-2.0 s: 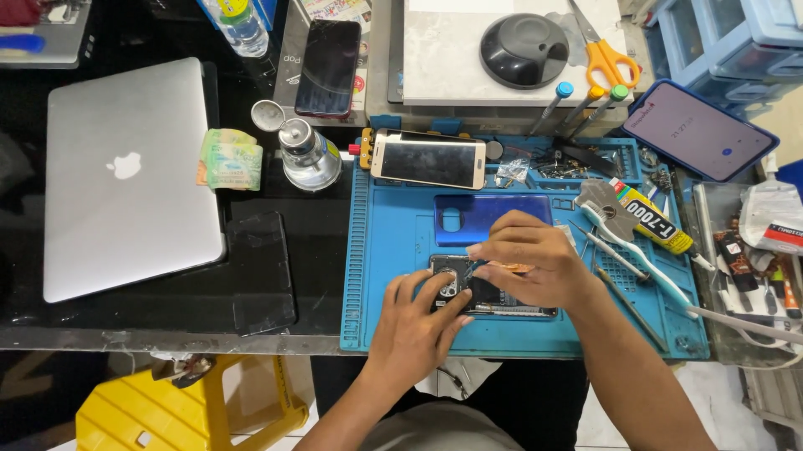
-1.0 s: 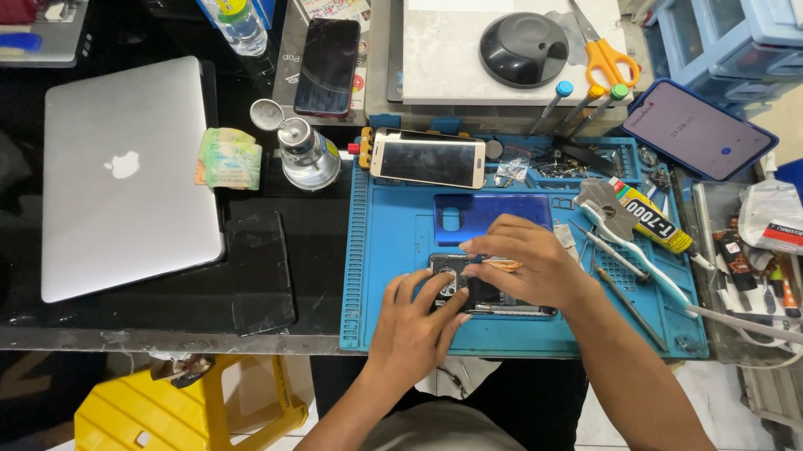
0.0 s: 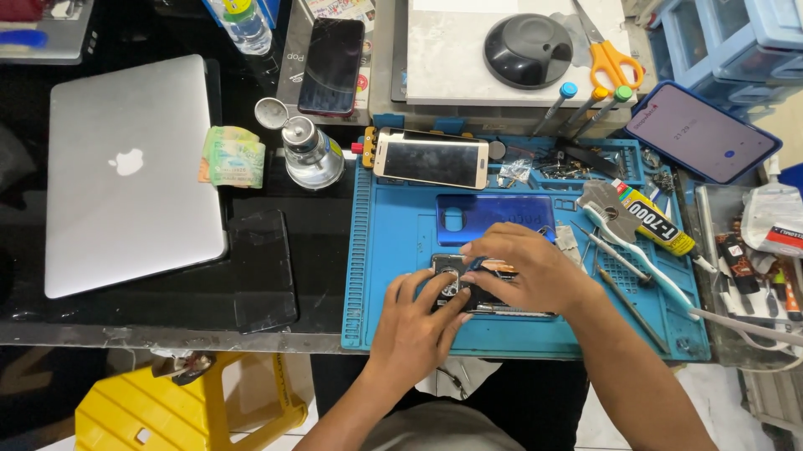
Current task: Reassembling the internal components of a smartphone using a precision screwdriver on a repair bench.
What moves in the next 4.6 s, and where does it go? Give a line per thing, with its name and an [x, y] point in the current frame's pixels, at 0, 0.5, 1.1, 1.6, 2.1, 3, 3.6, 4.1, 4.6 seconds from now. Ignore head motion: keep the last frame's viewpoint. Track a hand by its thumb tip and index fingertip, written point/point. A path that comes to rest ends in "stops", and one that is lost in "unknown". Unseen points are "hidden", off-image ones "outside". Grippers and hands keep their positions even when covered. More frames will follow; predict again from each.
blue precision screwdriver: [473, 266] [468, 270] [453, 204] [451, 206] [483, 248] [472, 254] [468, 261] [467, 263] [474, 260]
left hand: [466, 313]/[467, 291] [467, 312]/[469, 290] [462, 313]/[457, 295] [430, 294]/[433, 290] [415, 291]/[414, 273] [415, 292]/[414, 274] [415, 292]/[416, 275] [418, 305]/[437, 294] [430, 307]/[436, 291]
right hand: [467, 278]/[465, 253] [466, 287]/[462, 261] [444, 222]/[461, 159] [442, 221]/[454, 162] [472, 266]/[488, 213] [459, 275]/[471, 225] [457, 279]/[464, 233] [457, 281]/[464, 235] [464, 277]/[477, 231]

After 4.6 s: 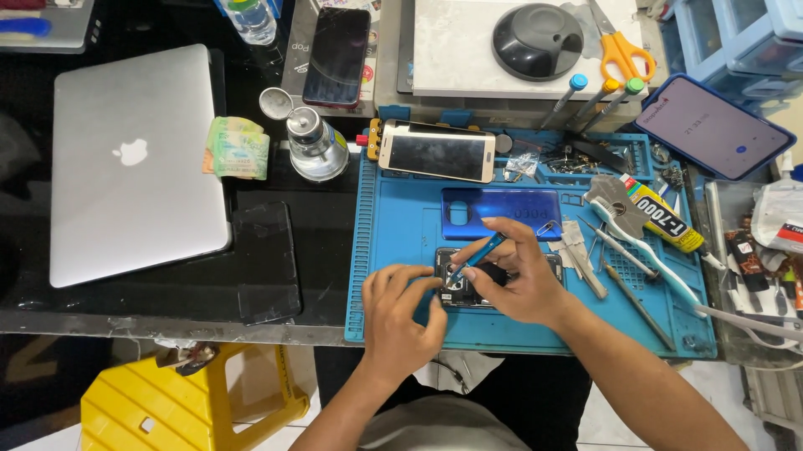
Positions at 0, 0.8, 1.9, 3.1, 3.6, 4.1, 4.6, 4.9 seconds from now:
blue precision screwdriver: [479, 254] [481, 254] [478, 261] [456, 282] stops
left hand: [435, 302]/[440, 286] [444, 290]/[440, 288] [464, 316]/[449, 271] [454, 310]/[440, 291] [455, 312]/[443, 278] stops
right hand: [469, 272]/[484, 225] [469, 272]/[487, 225] [463, 284]/[486, 235] [442, 294]/[435, 269] stops

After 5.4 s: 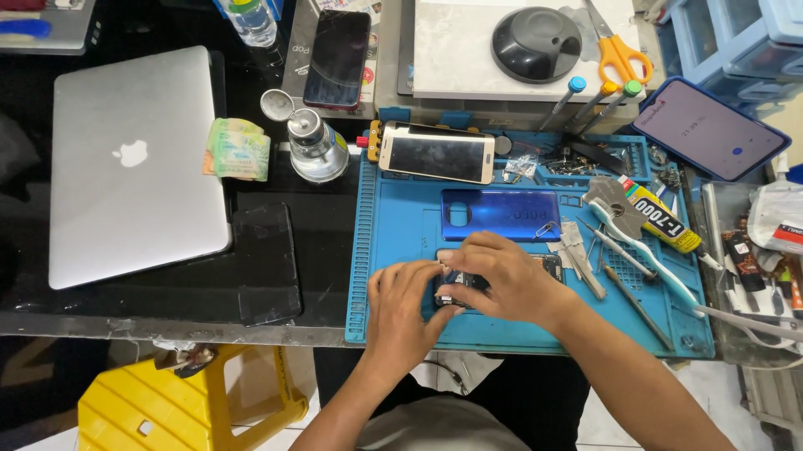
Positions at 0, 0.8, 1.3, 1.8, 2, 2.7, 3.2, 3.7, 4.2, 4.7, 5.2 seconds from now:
blue precision screwdriver: [453, 278] [452, 280] [451, 282] [451, 283] [451, 281] [451, 281] [481, 209] [456, 209] [457, 210] [490, 235] [486, 237]
right hand: [441, 287]/[435, 258] [442, 288]/[432, 262] [438, 293]/[427, 270] [432, 299]/[427, 272] [439, 291]/[433, 269] [434, 291]/[424, 266] [465, 229]/[502, 153] [444, 224]/[465, 164] [444, 228]/[464, 166] [465, 248]/[488, 198] [461, 250]/[483, 200]

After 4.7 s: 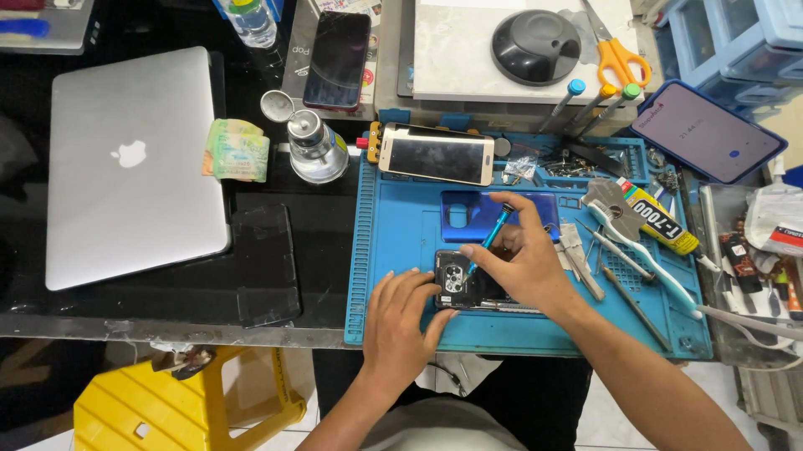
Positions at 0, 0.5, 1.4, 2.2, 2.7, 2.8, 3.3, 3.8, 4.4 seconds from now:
blue precision screwdriver: [491, 237] [486, 239] [487, 239] [485, 241] [488, 241] [492, 238] [493, 241] [496, 245] [487, 256]
left hand: [455, 309]/[439, 289] [455, 310]/[439, 290] [454, 290]/[448, 289] [451, 288]/[444, 290] [446, 281]/[441, 285] [446, 278]/[442, 282] [453, 274]/[446, 275] [451, 271]/[447, 271] [447, 320]/[443, 274]
right hand: [465, 249]/[488, 199] [461, 251]/[483, 202] [463, 252]/[489, 201] [461, 259]/[492, 202] [468, 260]/[505, 198] [472, 257]/[511, 197] [472, 259]/[514, 202] [476, 263]/[519, 209] [469, 276]/[498, 227]

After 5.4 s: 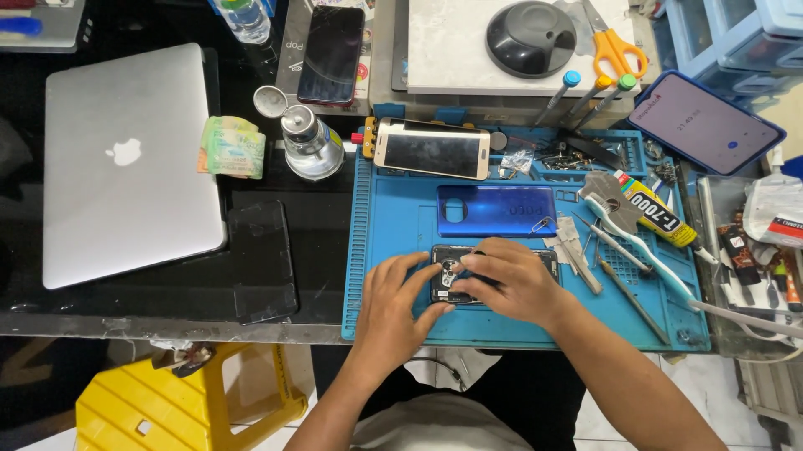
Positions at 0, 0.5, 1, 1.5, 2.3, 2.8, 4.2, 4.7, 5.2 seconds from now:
right hand: [457, 282]/[456, 258] [462, 284]/[455, 273] [455, 281]/[449, 267] [452, 291]/[444, 275] [447, 292]/[447, 267] [451, 284]/[448, 263] [455, 286]/[451, 269] stops

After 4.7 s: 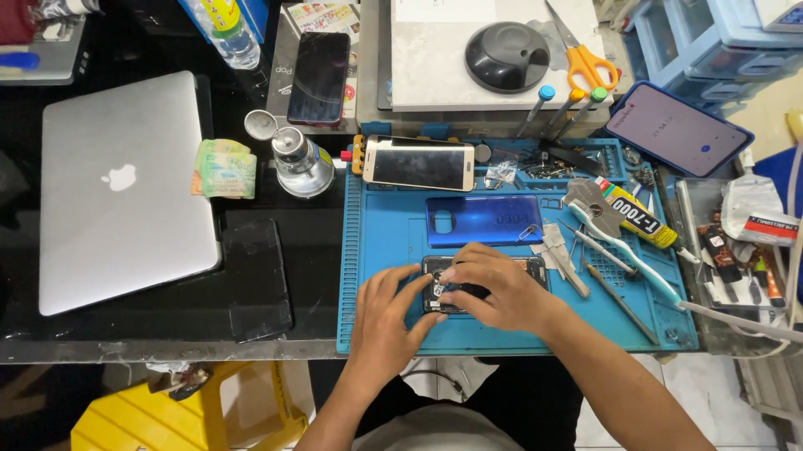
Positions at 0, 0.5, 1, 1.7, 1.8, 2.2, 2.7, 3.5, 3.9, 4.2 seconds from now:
blue precision screwdriver: [449, 286] [450, 284] [449, 286] [450, 285] [450, 283] [448, 285] [449, 285] [449, 285] [471, 243] [448, 203]
left hand: [441, 316]/[429, 277] [440, 315]/[430, 276] [441, 314]/[430, 277] [442, 313]/[430, 276] [441, 313]/[432, 275] [442, 312]/[434, 270] [444, 314]/[431, 265] [443, 314]/[430, 268] [443, 314]/[428, 267] [393, 286]/[397, 260]
right hand: [443, 298]/[442, 279] [444, 296]/[442, 281] [444, 300]/[442, 277] [444, 298]/[445, 276] [445, 296]/[442, 273] [445, 295]/[441, 276] [445, 294]/[442, 279] [441, 299]/[443, 276] [459, 268]/[479, 211] [436, 224]/[471, 152]

